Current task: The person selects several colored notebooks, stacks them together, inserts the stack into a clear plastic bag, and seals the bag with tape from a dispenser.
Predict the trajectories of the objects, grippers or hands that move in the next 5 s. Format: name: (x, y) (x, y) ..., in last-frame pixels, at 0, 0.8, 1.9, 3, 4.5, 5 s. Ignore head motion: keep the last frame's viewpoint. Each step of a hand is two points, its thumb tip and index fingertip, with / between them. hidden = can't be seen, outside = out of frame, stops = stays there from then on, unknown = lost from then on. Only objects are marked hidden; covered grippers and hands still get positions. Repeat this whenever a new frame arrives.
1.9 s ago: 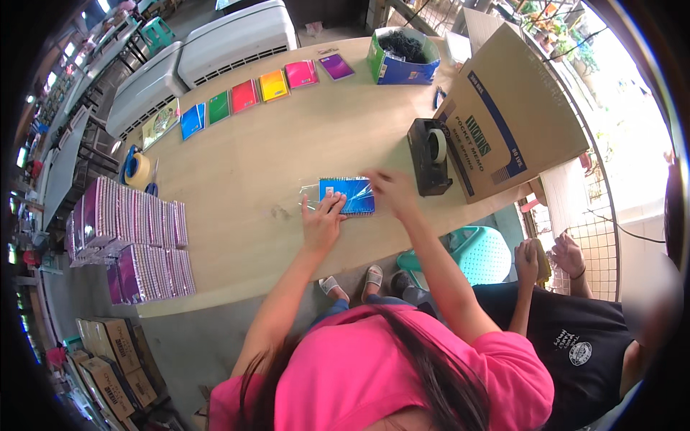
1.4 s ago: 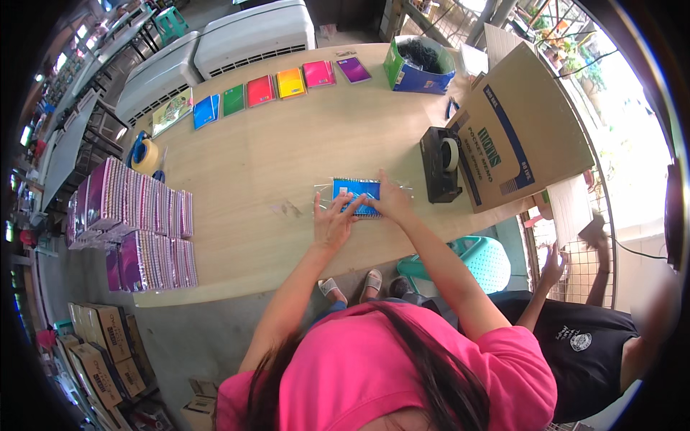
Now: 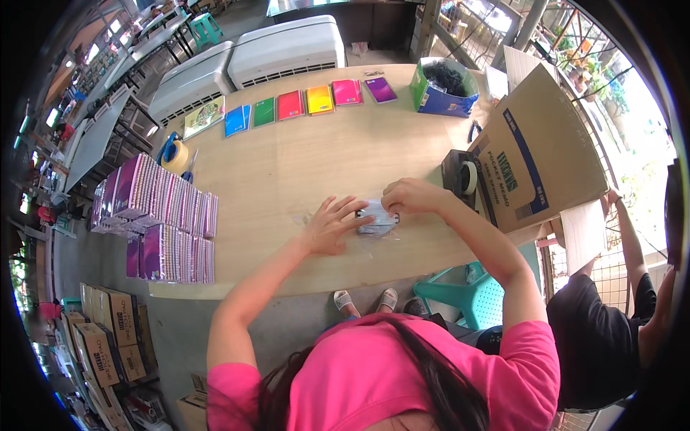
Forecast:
left hand: (344, 238)/(373, 215) (382, 194)/(373, 164) (371, 216)/(370, 198) (371, 218)/(375, 211) (382, 224)/(383, 179) (369, 236)/(347, 199)
right hand: (395, 219)/(396, 214) (371, 212)/(384, 161) (385, 214)/(379, 188) (389, 209)/(382, 199) (389, 236)/(413, 226) (373, 235)/(385, 203)

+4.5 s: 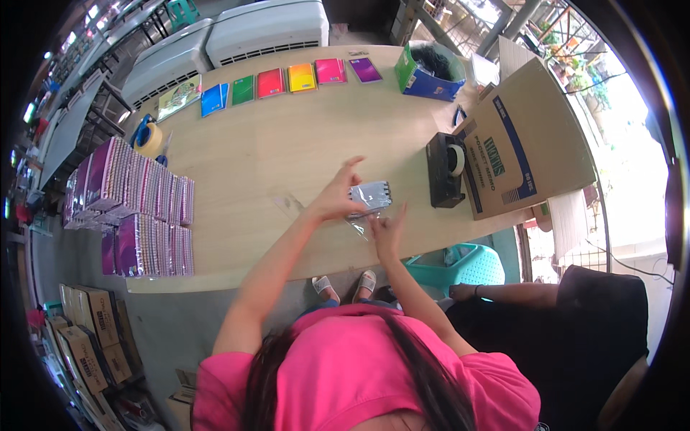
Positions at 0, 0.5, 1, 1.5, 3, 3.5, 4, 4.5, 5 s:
stack of notebooks in clear plastic wrap: (370, 197) (352, 197) (356, 197) (357, 193) (366, 198) (368, 197) (365, 195) (367, 196) (353, 181)
left hand: (368, 205)/(370, 159) (354, 218)/(330, 180) (350, 220)/(337, 168) (346, 193)/(349, 161) (350, 217)/(346, 191) (349, 233)/(370, 203) (360, 223)/(367, 201) (367, 202)/(359, 194) (345, 173)/(323, 161)
right hand: (372, 218)/(396, 207) (357, 216)/(370, 184) (396, 207)/(408, 171) (378, 214)/(386, 185) (400, 196)/(386, 191) (396, 192)/(385, 191) (364, 193)/(355, 170) (371, 176)/(384, 143) (389, 194)/(386, 188)

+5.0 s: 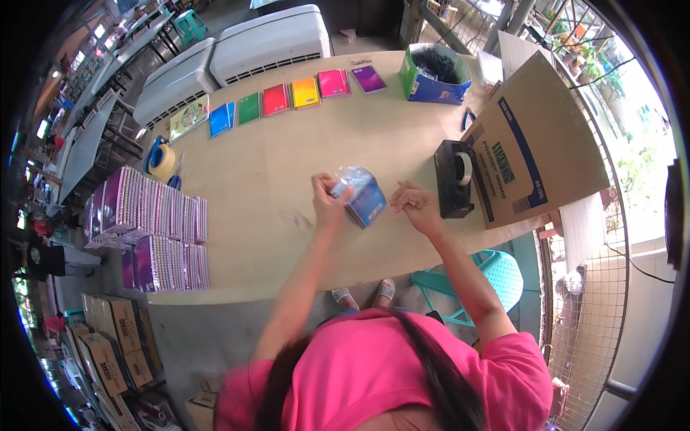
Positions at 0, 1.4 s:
stack of notebooks in clear plastic wrap: (360, 196) (374, 208)
left hand: (352, 188)/(330, 177) (368, 206)/(367, 204)
right hand: (395, 208)/(391, 203) (462, 208)/(459, 212)

